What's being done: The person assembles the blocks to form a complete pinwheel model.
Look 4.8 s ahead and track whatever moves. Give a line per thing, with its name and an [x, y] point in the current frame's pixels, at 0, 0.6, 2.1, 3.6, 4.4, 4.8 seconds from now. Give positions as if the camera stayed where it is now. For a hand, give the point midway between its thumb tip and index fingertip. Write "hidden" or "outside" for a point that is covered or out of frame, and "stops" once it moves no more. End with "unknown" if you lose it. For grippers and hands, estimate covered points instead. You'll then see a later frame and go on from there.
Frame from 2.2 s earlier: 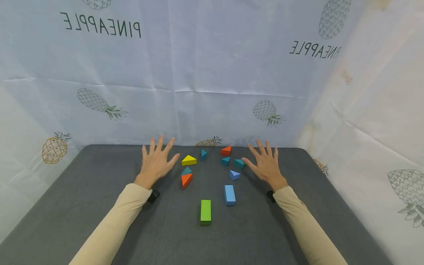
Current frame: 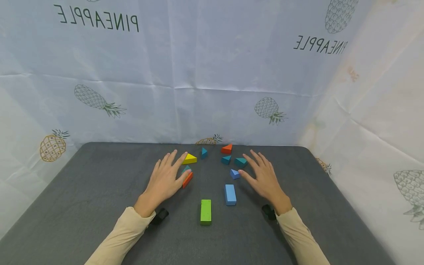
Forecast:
left hand: [188, 164] [193, 172] [204, 199] [206, 214] [209, 214] [211, 216]
right hand: [242, 165] [238, 168] [227, 184] [226, 193] [225, 190] [222, 190]

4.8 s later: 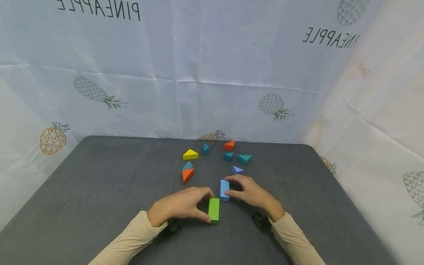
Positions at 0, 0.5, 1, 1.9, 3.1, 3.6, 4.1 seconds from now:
left hand: [213, 214] [213, 213] [214, 213] [215, 213] [217, 207] stops

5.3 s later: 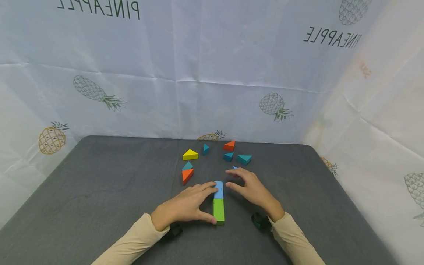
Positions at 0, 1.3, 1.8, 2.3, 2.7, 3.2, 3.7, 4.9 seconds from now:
small periwinkle blue triangular block: [235, 168] [235, 168] [237, 170] [237, 171] [234, 172] [230, 172] [229, 174] [220, 177]
right hand: [226, 181] [231, 170] [232, 172] [233, 172] [231, 172] [227, 174] [226, 174] [220, 176]

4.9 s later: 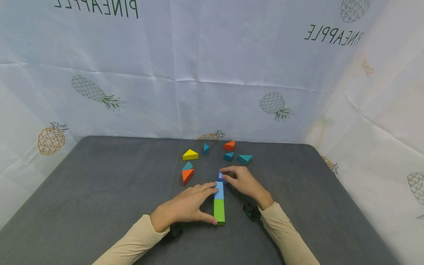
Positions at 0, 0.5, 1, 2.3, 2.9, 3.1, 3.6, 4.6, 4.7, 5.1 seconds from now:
right hand: [220, 176] [217, 178] [216, 178] [221, 174] [234, 166] [237, 166] [243, 163] stops

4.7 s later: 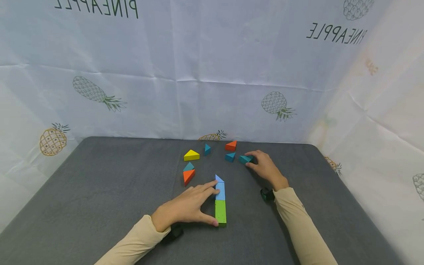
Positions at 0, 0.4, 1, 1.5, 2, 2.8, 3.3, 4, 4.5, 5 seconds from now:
large teal triangular block: [246, 159] [244, 161] [238, 164] [235, 168] [234, 170] [229, 173] [226, 176] [224, 178] stops
right hand: [247, 161] [245, 163] [239, 167] [237, 171] [234, 173] [230, 176] [227, 178] [224, 180] stops

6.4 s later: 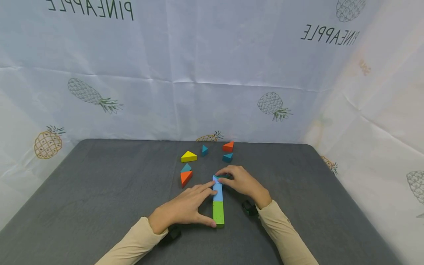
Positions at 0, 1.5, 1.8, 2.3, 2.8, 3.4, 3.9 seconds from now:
right hand: [216, 180] [226, 164] [227, 160] [227, 159] [227, 160] [226, 162] [223, 163]

